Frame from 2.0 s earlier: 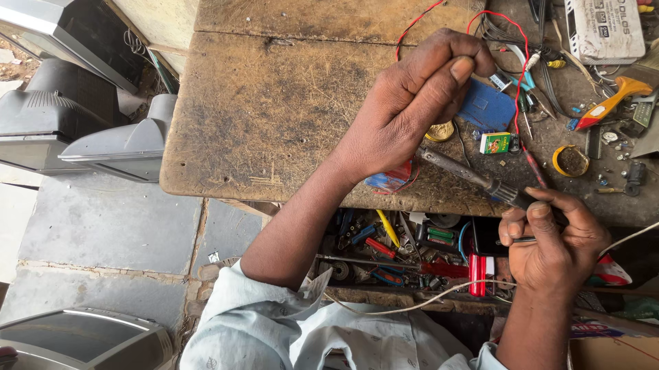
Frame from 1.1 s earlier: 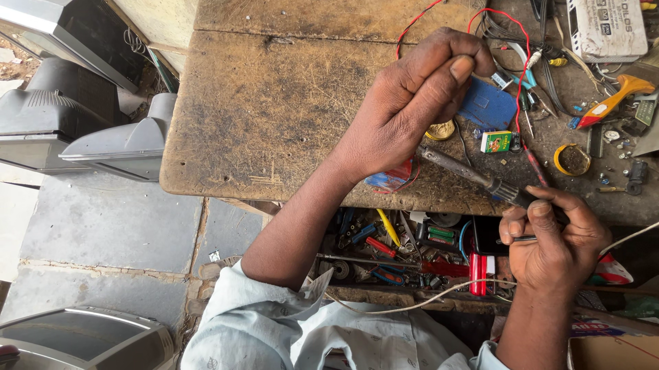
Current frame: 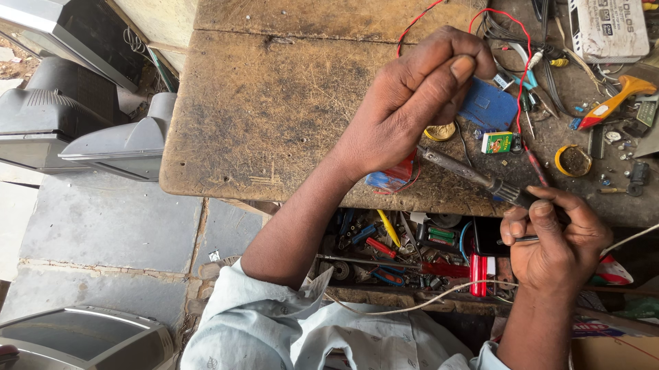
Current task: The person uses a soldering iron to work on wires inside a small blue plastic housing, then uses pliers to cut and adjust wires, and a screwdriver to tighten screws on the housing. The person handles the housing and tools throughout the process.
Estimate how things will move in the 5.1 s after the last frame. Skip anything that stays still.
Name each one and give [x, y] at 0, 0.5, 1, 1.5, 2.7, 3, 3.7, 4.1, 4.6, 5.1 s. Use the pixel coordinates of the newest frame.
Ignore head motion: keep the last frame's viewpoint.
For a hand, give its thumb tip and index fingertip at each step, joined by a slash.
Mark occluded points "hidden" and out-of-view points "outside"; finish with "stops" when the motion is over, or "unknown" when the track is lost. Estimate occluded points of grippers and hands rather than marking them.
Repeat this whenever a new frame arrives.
left hand: [460, 65]/[477, 81] [457, 62]/[475, 82] [452, 60]/[470, 80] [451, 61]/[468, 86] [441, 57]/[464, 68] [444, 58]/[466, 67] [460, 71]/[475, 96] [453, 84]/[473, 104] [450, 58]/[468, 81] [445, 63]/[466, 67]

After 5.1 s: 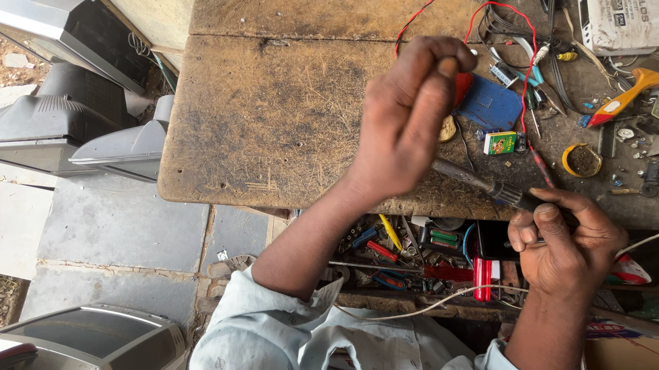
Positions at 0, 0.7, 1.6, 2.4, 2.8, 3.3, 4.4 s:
soldering iron: [499, 191] [501, 192] outside [656, 212] hidden hidden hidden
small blue plastic housing with wires: [388, 187] [388, 187] [388, 187] [352, 170] [377, 191] [377, 189] [382, 184]
yellow-handled screwdriver: hidden hidden [397, 89] [357, 138] [387, 279] [424, 257] [425, 249]
left hand: [440, 67]/[463, 69] [461, 86]/[473, 110] [395, 84]/[423, 77] [393, 192]/[335, 116] [373, 217]/[349, 195] [393, 242]/[350, 190] [391, 224]/[346, 145]
right hand: [544, 208]/[535, 204] [549, 208]/[540, 207] outside [533, 218]/[566, 200] [382, 292]/[401, 244] [413, 260]/[424, 244] [420, 243]/[407, 251]

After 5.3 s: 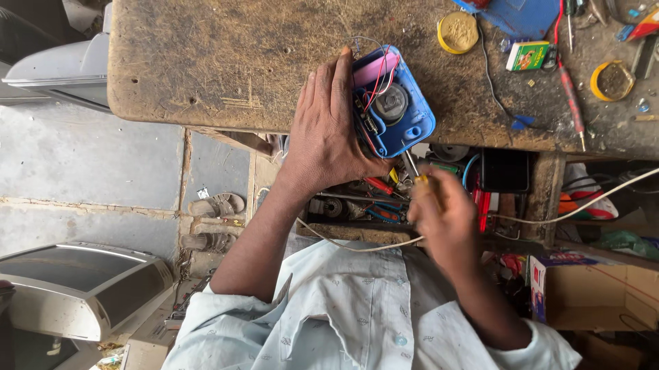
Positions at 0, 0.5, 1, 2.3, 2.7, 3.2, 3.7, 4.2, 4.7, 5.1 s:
small blue plastic housing with wires: [391, 103] [393, 97] [382, 85] [375, 60] [387, 60] [381, 62] [381, 62] [381, 62] [381, 67] [382, 71]
yellow-handled screwdriver: [422, 183] [430, 182] [497, 148] [512, 66] stops
blue-handled cutting pliers: hidden hidden hidden [428, 178] [411, 174] [424, 197] [385, 183] [423, 166] [418, 154] [415, 155]
left hand: [393, 158]/[340, 48] [392, 154]/[342, 43] [378, 143]/[337, 17] [373, 138]/outside [383, 122]/outside [389, 142]/[315, 11] [393, 179]/[394, 174] [395, 131]/[323, 0] [384, 123]/[338, 3] [383, 129]/[342, 4]
right hand: [437, 177]/[415, 183] [424, 188]/[435, 178] [486, 150]/[501, 142] [415, 185]/[421, 150] [409, 178]/[420, 147] [383, 202]/[422, 161] [374, 208]/[406, 158] [407, 172]/[439, 142] [408, 155]/[435, 124] [404, 159]/[430, 128]

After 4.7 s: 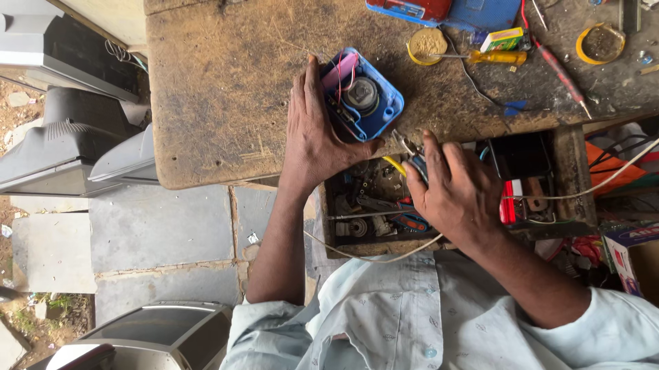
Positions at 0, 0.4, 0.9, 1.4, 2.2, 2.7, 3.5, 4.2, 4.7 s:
blue-handled cutting pliers: [417, 162] [412, 165] [411, 164] [414, 161] [412, 156] [416, 173] [404, 176] stops
left hand: [380, 140]/[307, 55] [380, 146]/[311, 55] [382, 149]/[315, 57] [375, 143]/[325, 57] [366, 153]/[330, 59] [367, 152]/[330, 56] stops
right hand: [408, 165]/[425, 131] [404, 170]/[419, 137] [404, 170]/[420, 138] [405, 167]/[416, 145] [413, 155]/[428, 134] [404, 179]/[412, 154] [394, 177]/[405, 153] stops

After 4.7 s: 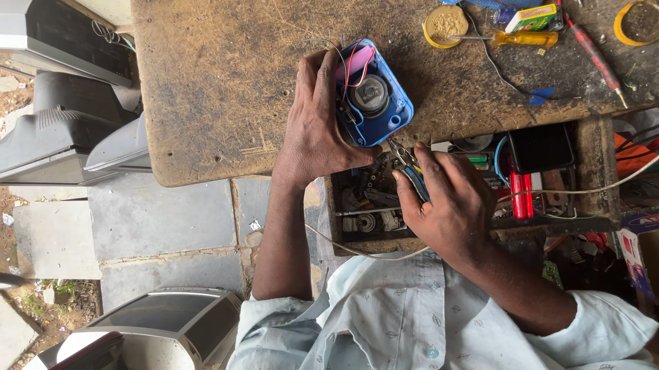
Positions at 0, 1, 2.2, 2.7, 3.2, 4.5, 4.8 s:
blue-handled cutting pliers: [413, 176] [410, 170] [408, 165] [408, 167] [409, 169] [408, 180] [408, 159]
left hand: [376, 150]/[334, 45] [414, 87]/[363, 44] stops
right hand: [399, 174]/[417, 145] [398, 173]/[410, 151] [406, 174]/[403, 172] [396, 172]/[412, 152] [396, 172]/[413, 151] [416, 163]/[391, 169] [411, 163]/[404, 164]

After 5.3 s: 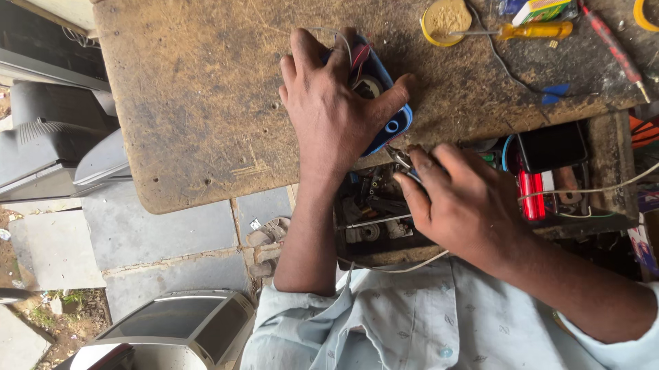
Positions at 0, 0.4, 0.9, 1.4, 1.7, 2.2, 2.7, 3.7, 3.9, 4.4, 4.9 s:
blue-handled cutting pliers: [409, 169] [411, 188] [407, 173] [411, 185] [405, 185] [403, 191] [401, 190] [400, 180] [398, 180] [397, 161] [394, 154]
right hand: [405, 184]/[416, 157] [415, 171]/[394, 184] [395, 181]/[409, 168] [416, 179]/[399, 175] [408, 180]/[393, 175] [412, 171]/[387, 178] [402, 170]/[384, 185] [400, 174]/[387, 178] [397, 174]/[388, 182] [395, 163]/[397, 176] [389, 168]/[403, 169]

